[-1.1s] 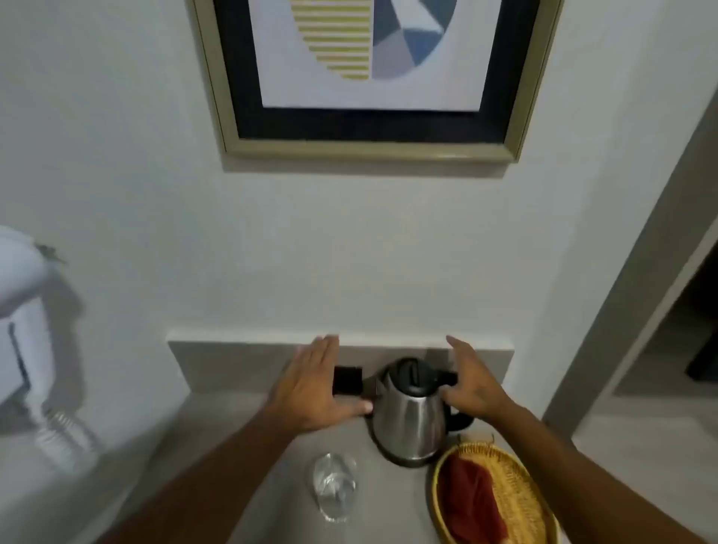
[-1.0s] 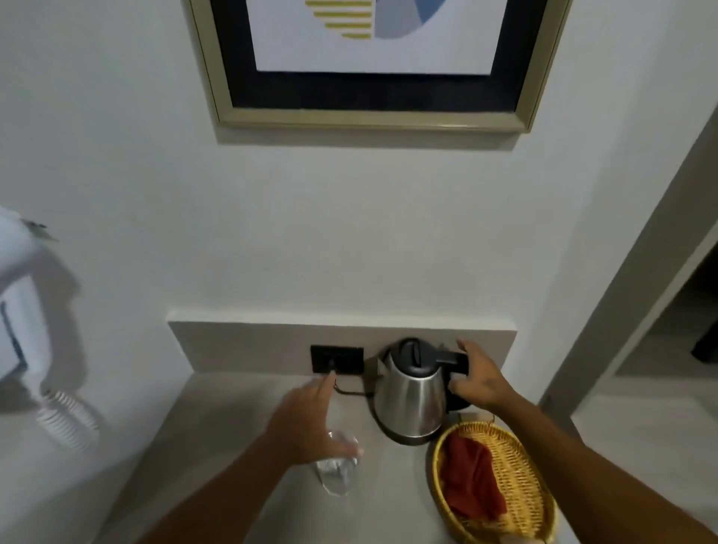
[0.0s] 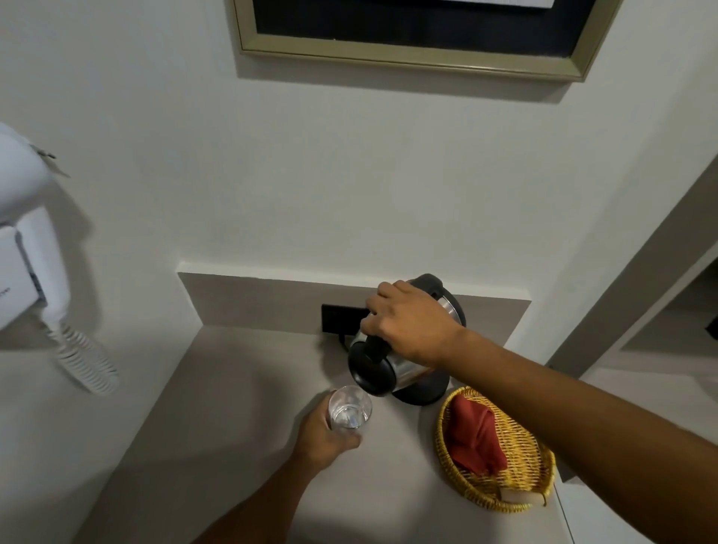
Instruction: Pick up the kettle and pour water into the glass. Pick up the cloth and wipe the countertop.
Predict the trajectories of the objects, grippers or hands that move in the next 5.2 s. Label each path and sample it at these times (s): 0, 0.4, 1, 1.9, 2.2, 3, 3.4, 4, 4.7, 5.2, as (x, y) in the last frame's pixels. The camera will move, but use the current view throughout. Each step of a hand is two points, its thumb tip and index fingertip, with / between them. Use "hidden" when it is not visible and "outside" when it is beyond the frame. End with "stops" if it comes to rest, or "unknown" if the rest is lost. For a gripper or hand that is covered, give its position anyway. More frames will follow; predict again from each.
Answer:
stainless steel electric kettle: (402, 340) (401, 334) (408, 331) (406, 331) (405, 348) (424, 352) stops
clear drinking glass: (349, 412) (349, 411) (348, 412) (349, 412) (349, 412) (348, 414) (349, 415) (347, 416) (278, 369) (279, 385)
red cloth: (475, 436) (475, 436) (475, 436) (475, 436) (475, 436) (475, 436) (469, 411) (412, 425) (336, 483) (331, 487)
left hand: (357, 445)/(349, 402) (358, 445)/(346, 400) (364, 443)/(351, 399) (362, 447)/(351, 400) (362, 446)/(354, 400) (358, 449)/(350, 404) (360, 447)/(345, 398) (363, 448)/(341, 396) (296, 392)/(269, 351) (297, 409)/(272, 370)
right hand: (378, 332)/(371, 329) (368, 325)/(362, 324) (377, 321)/(371, 320) (379, 316)/(367, 317) (394, 327)/(387, 324) (466, 334)/(461, 317) (456, 416)/(487, 411) (412, 421)/(433, 401) (329, 508)/(333, 477) (318, 520)/(328, 481)

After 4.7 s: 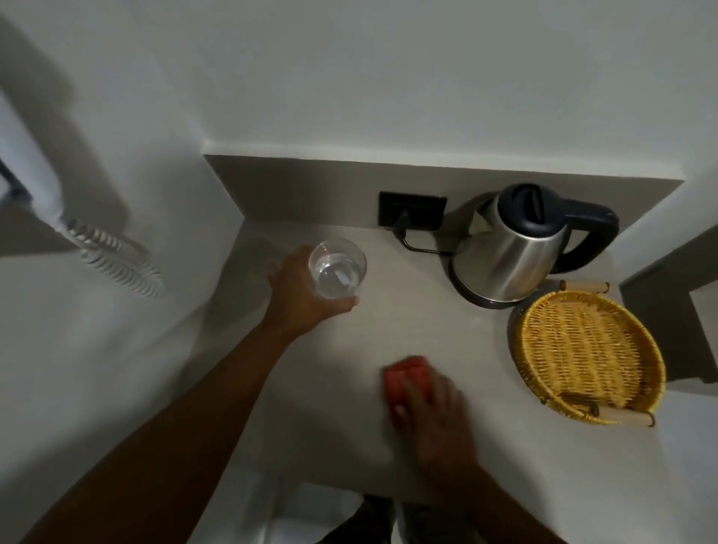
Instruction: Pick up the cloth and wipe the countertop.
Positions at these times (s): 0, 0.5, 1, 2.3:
clear drinking glass: (337, 270) (340, 288) (344, 300) (429, 322)
red cloth: (406, 387) (400, 389) (361, 358) (575, 324)
left hand: (360, 297)/(325, 250) (362, 314)/(330, 271) (370, 323)/(341, 283) (451, 357)/(423, 300)
right hand: (399, 408)/(401, 378) (388, 416)/(395, 381) (350, 377)/(364, 347) (548, 322)/(572, 313)

